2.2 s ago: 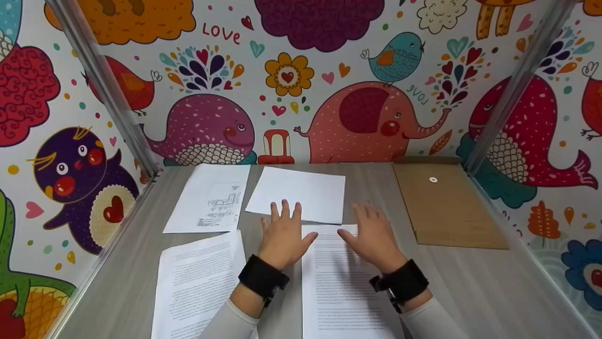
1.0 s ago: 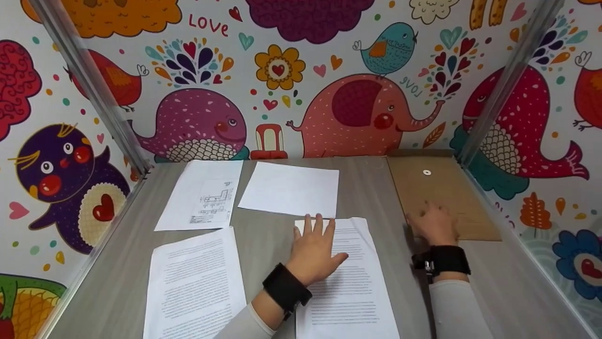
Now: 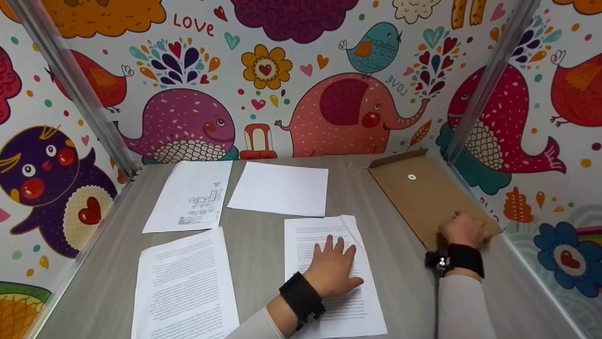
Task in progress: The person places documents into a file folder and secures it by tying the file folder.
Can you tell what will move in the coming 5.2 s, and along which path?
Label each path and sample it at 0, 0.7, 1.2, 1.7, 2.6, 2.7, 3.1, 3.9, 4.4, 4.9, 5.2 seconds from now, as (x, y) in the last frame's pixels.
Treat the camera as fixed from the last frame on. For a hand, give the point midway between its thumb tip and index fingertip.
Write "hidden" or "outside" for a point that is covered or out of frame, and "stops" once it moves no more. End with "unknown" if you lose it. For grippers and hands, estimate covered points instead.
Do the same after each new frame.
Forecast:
brown string-tie file folder: (430, 198) (432, 209) (427, 223) (433, 231) (434, 227) (430, 228) (428, 220) (421, 216) (428, 219) (428, 216) (429, 214)
left hand: (358, 267) (366, 249) (365, 217) (369, 220) (385, 251) (384, 256) (381, 236) (364, 231) (382, 244) (384, 276) (389, 277)
right hand: (449, 226) (480, 234) (483, 237) (479, 221) (440, 226) (436, 223) (403, 216) (378, 219) (383, 224) (388, 235) (388, 233)

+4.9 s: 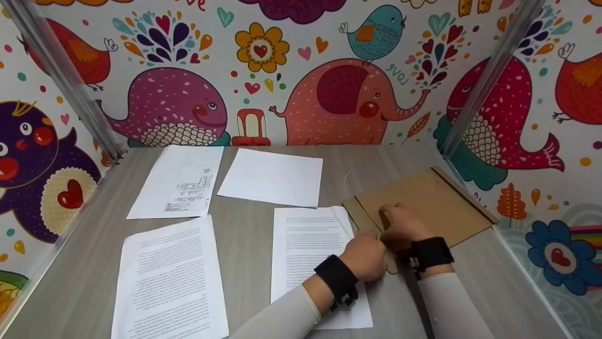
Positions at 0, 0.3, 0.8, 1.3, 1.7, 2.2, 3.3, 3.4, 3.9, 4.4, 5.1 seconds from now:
brown string-tie file folder: (424, 210) (425, 208) (428, 211) (428, 212) (421, 206) (425, 197) (426, 193) (425, 195) (421, 203) stops
left hand: (376, 270) (381, 270) (383, 275) (385, 274) (388, 274) (386, 277) (385, 266) (385, 266) (379, 268) (344, 227) (291, 231)
right hand: (381, 228) (381, 226) (384, 221) (390, 219) (385, 220) (395, 203) (397, 201) (397, 202) (395, 211) (386, 215) (343, 227)

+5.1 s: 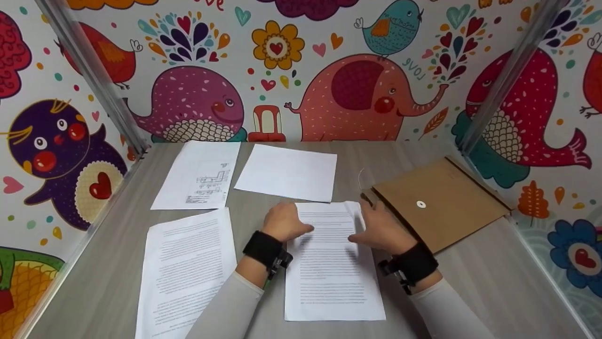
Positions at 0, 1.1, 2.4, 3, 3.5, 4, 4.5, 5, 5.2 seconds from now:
printed text document: (331, 258) (333, 257) (342, 260) (330, 232) (328, 217) (327, 206) (327, 202) (328, 196) (336, 200)
left hand: (304, 225) (303, 230) (317, 211) (294, 197) (285, 187) (281, 181) (280, 182) (281, 181) (291, 186)
right hand: (355, 222) (353, 227) (348, 222) (408, 207) (407, 220) (404, 214) (400, 210) (397, 208) (395, 209)

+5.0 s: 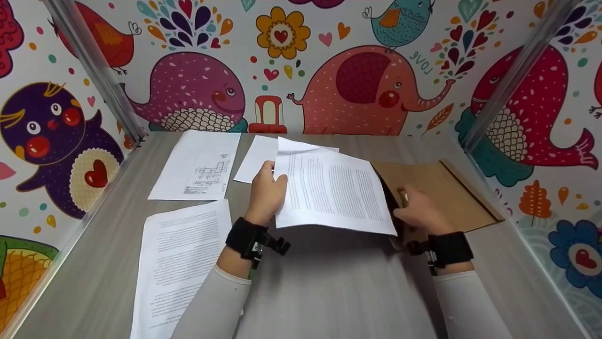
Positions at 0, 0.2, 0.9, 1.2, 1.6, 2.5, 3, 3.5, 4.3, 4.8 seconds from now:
brown string-tie file folder: (434, 198) (432, 199) (418, 203) (416, 202) (408, 208) (415, 199) (402, 197) (384, 204) (380, 205) (395, 203)
printed text document: (331, 190) (339, 194) (360, 210) (358, 212) (353, 218) (358, 216) (353, 213) (341, 219) (341, 219) (357, 210)
left hand: (283, 174) (294, 179) (331, 202) (333, 205) (332, 209) (338, 211) (339, 212) (338, 220) (336, 229) (342, 227)
right hand: (399, 204) (397, 205) (382, 206) (380, 207) (371, 213) (386, 204) (375, 199) (359, 210) (360, 219) (375, 213)

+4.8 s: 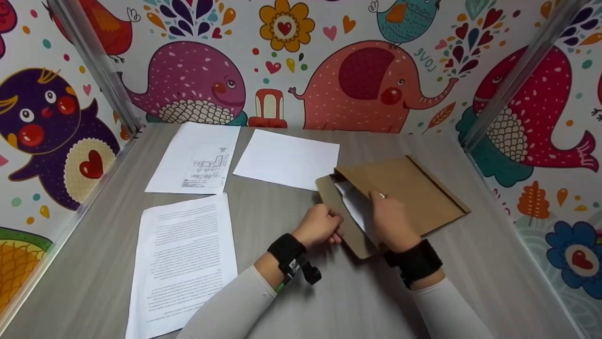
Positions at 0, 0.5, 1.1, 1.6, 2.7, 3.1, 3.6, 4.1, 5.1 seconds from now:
brown string-tie file folder: (397, 201) (423, 198) (422, 200) (426, 203) stops
printed text document: (357, 207) (375, 205) (368, 200) hidden hidden hidden hidden hidden hidden
printed text document: (184, 257) (184, 257) (184, 257) (184, 257) (184, 257) (186, 260) (191, 255) (227, 224) (310, 217)
left hand: (343, 223) (330, 212) (328, 211) (307, 192) (163, 244) (153, 254) (155, 243) (196, 201) (291, 181)
right hand: (375, 210) (393, 206) (377, 206) (349, 210) (233, 252) (227, 260) (229, 256) (268, 213) (355, 183)

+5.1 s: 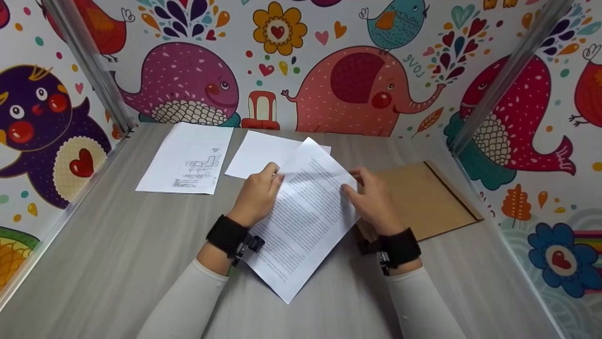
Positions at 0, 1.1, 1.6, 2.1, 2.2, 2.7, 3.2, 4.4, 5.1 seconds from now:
brown string-tie file folder: (413, 202) (413, 202) (413, 202) (413, 202) (413, 202) (409, 201) (411, 199) (407, 196) (403, 196)
printed text document: (299, 217) (331, 169) (318, 172) (312, 181) (309, 184) (301, 184) (310, 191) (315, 196) (323, 198)
left hand: (281, 181) (258, 164) (269, 168) (270, 176) (268, 176) (268, 172) (276, 180) (279, 188) (289, 193)
right hand: (345, 184) (387, 170) (376, 174) (367, 181) (367, 184) (370, 213) (375, 209) (377, 200) (373, 198)

